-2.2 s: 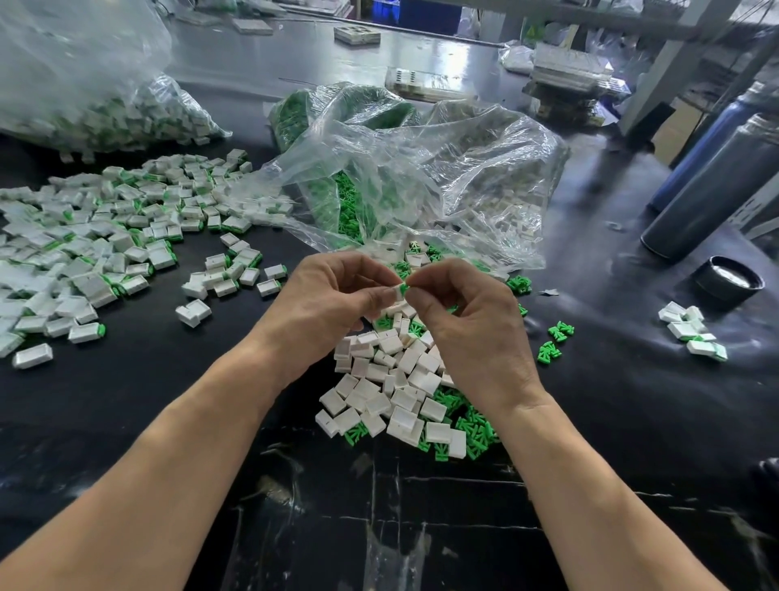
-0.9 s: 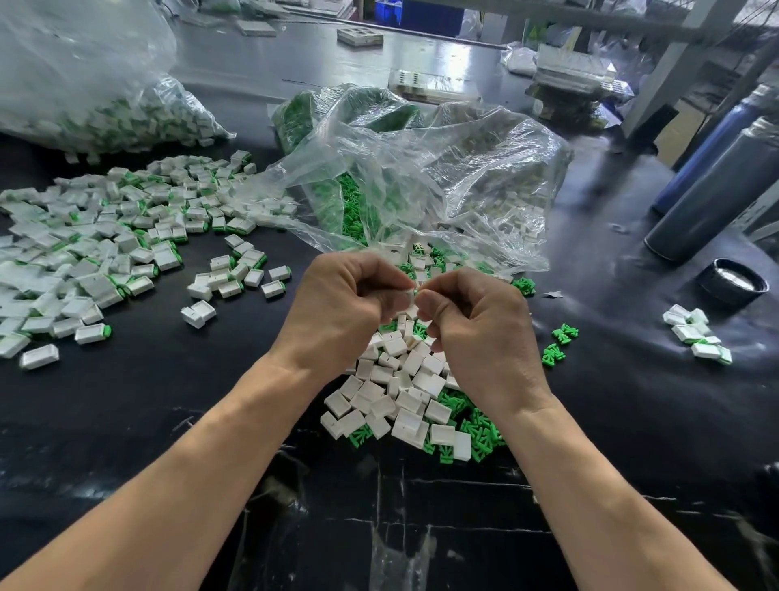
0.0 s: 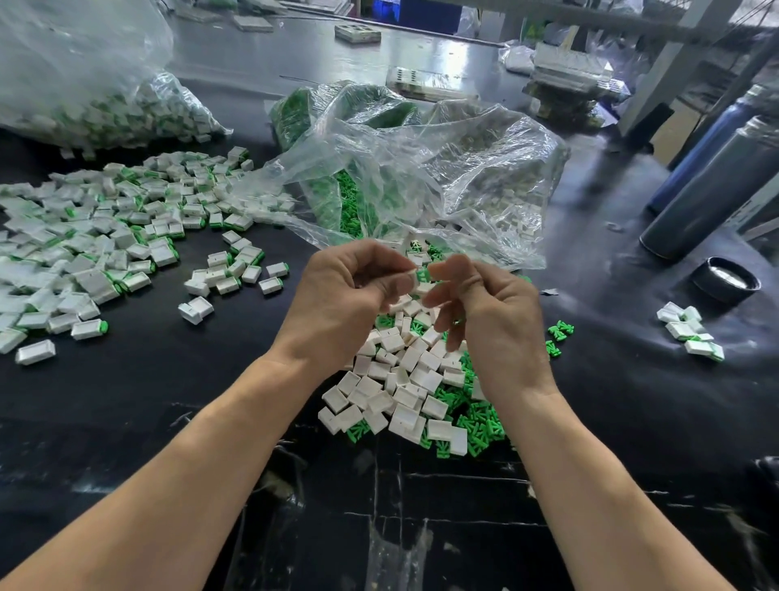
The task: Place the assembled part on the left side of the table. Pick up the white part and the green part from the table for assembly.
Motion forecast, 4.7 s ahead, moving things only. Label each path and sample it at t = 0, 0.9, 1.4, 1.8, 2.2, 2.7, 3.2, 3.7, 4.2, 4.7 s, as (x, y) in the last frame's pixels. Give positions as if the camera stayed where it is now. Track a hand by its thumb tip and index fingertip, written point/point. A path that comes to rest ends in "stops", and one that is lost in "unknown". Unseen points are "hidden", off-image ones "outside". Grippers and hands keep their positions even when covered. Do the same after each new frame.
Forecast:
white plastic housing with green clip: (414, 275) (442, 291) (444, 289) (446, 288) (444, 286) (422, 271) (421, 276) (372, 277) (328, 278) (289, 278)
left hand: (409, 284)/(415, 273) (449, 294)/(446, 290) (445, 297)/(443, 290) (448, 295)/(447, 290) (448, 294)/(447, 290) (425, 281)/(421, 273) (424, 289)/(420, 280) (313, 282)/(311, 276) (318, 274)/(318, 258) (361, 307)/(365, 287)
right hand: (456, 257)/(432, 280) (460, 256)/(427, 315) (461, 259)/(425, 319) (463, 264)/(430, 319) (462, 262)/(414, 309) (452, 253)/(436, 270) (430, 275)/(428, 272) (452, 262)/(452, 281) (465, 291)/(469, 298) (478, 321)/(490, 326)

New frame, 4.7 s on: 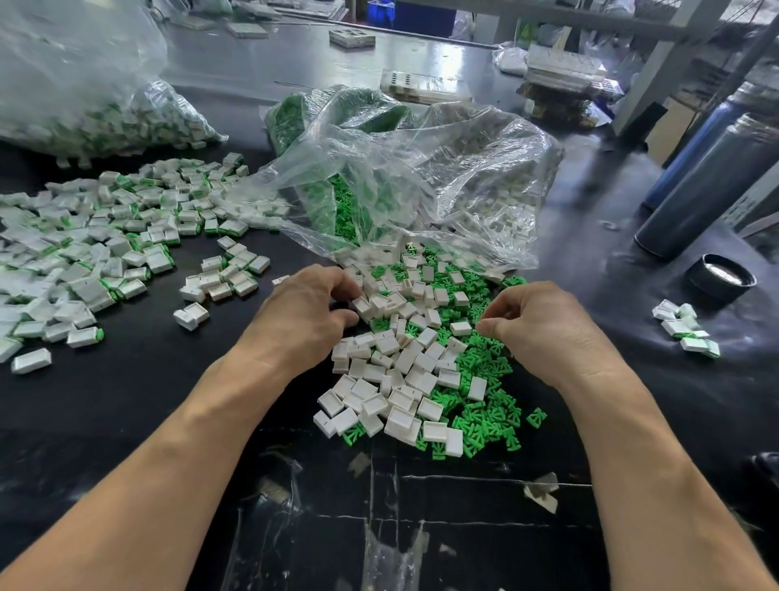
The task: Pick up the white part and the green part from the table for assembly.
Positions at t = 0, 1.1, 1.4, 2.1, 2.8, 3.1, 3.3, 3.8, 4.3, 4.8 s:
white plastic housing: hidden (382, 270) (386, 266) (404, 283) (402, 283) (402, 294) (401, 295) (402, 293) (425, 284) (434, 291)
green plastic clip: hidden hidden (430, 271) (413, 277) (414, 282) (411, 290) (411, 293) (424, 288) (438, 282) (442, 288)
left hand: (356, 310)/(359, 290) (391, 283)/(381, 263) (393, 284)/(384, 265) (412, 297)/(399, 281) (410, 292)/(407, 278) (401, 302)/(406, 286) (399, 306)/(408, 291) (397, 302)/(408, 290) (428, 294)/(426, 283) (444, 303)/(444, 293)
right hand: (473, 322)/(485, 327) (449, 274)/(448, 272) (431, 280)/(428, 260) (415, 282)/(420, 277) (419, 287)/(417, 280) (417, 294)/(412, 291) (418, 296)/(414, 294) (416, 298)/(410, 294) (457, 244)/(403, 308) (456, 260)/(397, 287)

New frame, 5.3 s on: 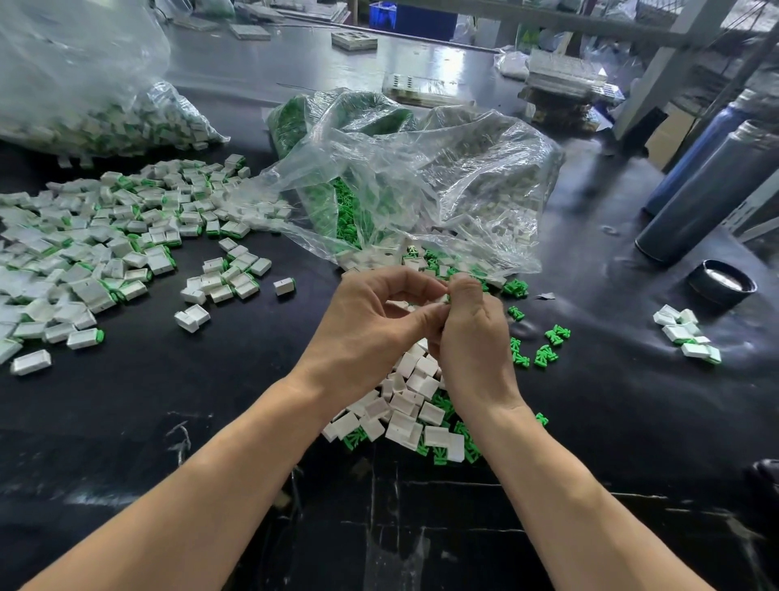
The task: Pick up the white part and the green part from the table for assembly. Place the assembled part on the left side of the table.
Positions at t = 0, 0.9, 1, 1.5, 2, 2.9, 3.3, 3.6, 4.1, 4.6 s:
white plastic housing: (441, 299) (411, 279) (409, 279) hidden hidden (271, 284) stops
green plastic clip: (435, 287) (421, 278) (416, 278) hidden hidden (282, 282) stops
white plastic housing: hidden hidden hidden hidden hidden hidden hidden hidden (365, 323) (382, 275)
left hand: (447, 309)/(444, 300) (424, 289)/(419, 278) (421, 290)/(417, 280) (377, 291)/(376, 287) (285, 280)/(286, 277) (367, 316)/(375, 305) (367, 324)/(372, 315) (373, 323)/(364, 314) (362, 325)/(360, 319) (385, 288)/(381, 264)
right hand: (458, 263)/(413, 282) (440, 261)/(428, 285) (424, 274)/(422, 277) (441, 273)/(434, 273) (476, 273)/(471, 274) (487, 323)/(495, 326) (487, 320)/(499, 324) (496, 288)/(496, 289) (470, 285)/(470, 286) (440, 279)/(438, 280)

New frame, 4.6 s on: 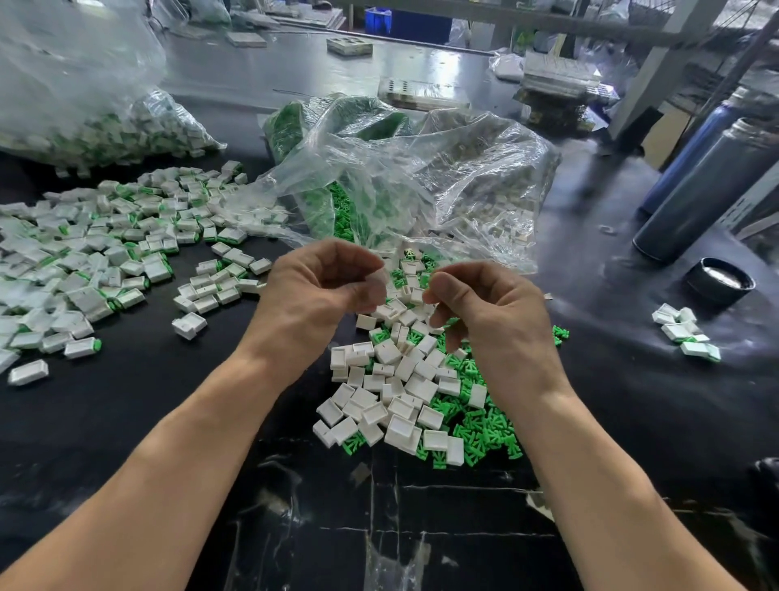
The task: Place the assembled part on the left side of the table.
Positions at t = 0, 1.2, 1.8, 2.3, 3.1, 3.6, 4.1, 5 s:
white plastic housing: (379, 279) (400, 283) (401, 290) (400, 295) (395, 283) (439, 304) (439, 301) (416, 286)
green plastic clip: (426, 281) (416, 283) (411, 288) (409, 292) (410, 284) (448, 302) (440, 295) (427, 284)
left hand: (381, 292)/(377, 268) (405, 295)/(409, 273) (410, 298)/(410, 291) (403, 305)/(405, 295) (405, 291)/(403, 280) (448, 312)/(442, 301) (448, 310)/(444, 301) (428, 297)/(421, 289)
right hand: (436, 282)/(434, 284) (424, 288)/(422, 285) (421, 295)/(418, 293) (417, 298)/(411, 299) (441, 278)/(419, 284) (454, 269)/(411, 312) (459, 275)/(419, 325) (463, 261)/(430, 295)

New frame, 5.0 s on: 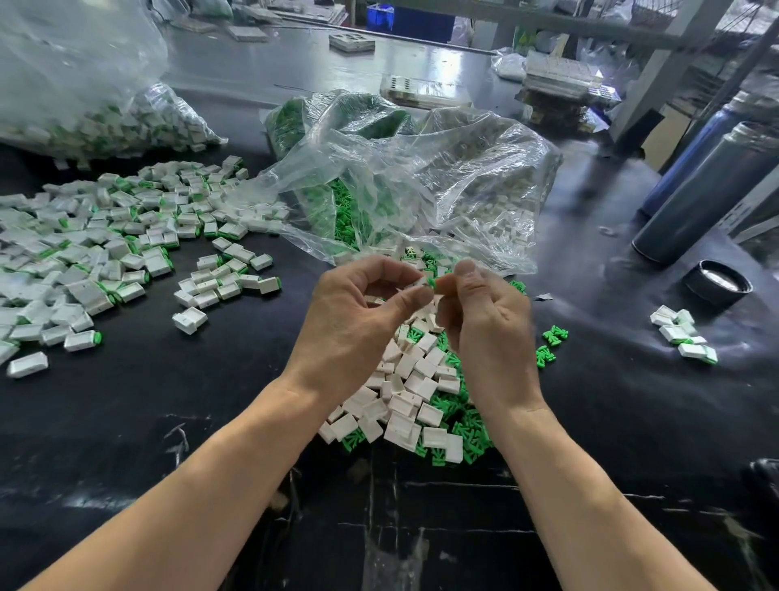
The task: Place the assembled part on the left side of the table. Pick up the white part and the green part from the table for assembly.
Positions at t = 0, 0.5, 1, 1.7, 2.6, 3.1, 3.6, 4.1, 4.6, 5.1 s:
white plastic housing: (419, 283) hidden hidden (259, 298) stops
green plastic clip: (430, 281) hidden hidden (271, 298) stops
white plastic housing: hidden (367, 319) (367, 319) (368, 319) (393, 288) (400, 286) (407, 286) (409, 289) (407, 290) (402, 299)
green plastic clip: hidden hidden hidden hidden (433, 291) (437, 284) (436, 273) (419, 280) (416, 285) (409, 298)
left hand: (429, 295)/(423, 287) (331, 285)/(333, 288) (274, 287)/(283, 287) (367, 326)/(374, 315) (397, 299)/(405, 279) (402, 294)/(403, 278) (413, 299)/(410, 284) (415, 298)/(411, 286) (409, 298)/(406, 286) (395, 312)/(397, 304)
right hand: (465, 259)/(431, 293) (471, 255)/(452, 314) (482, 272)/(478, 298) (478, 335)/(490, 339) (431, 298)/(432, 281) (445, 274)/(437, 280) (444, 275)/(443, 273) (425, 286)/(424, 280) (422, 290)/(422, 286) (415, 302)/(409, 299)

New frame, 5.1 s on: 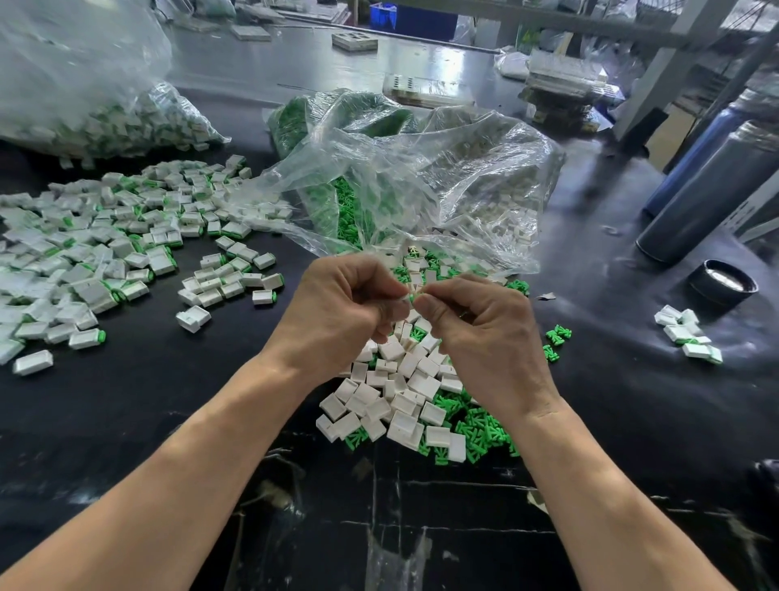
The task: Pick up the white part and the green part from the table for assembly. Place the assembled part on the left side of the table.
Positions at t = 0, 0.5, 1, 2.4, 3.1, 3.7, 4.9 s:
white plastic housing: (405, 299) (404, 309) (410, 293) (442, 304) (437, 298) hidden (263, 290)
green plastic clip: (413, 297) (417, 294) (422, 291) (451, 300) (448, 295) hidden (253, 295)
left hand: (398, 311)/(400, 303) (397, 319)/(405, 313) (412, 303)/(411, 293) (445, 311)/(445, 304) (443, 307)/(438, 300) (300, 289)/(300, 288) (371, 310)/(368, 304)
right hand: (418, 301)/(413, 298) (414, 311)/(406, 311) (460, 255)/(423, 300) (460, 270)/(405, 297) (469, 261)/(422, 316) (482, 250)/(468, 322) (473, 320)/(485, 326)

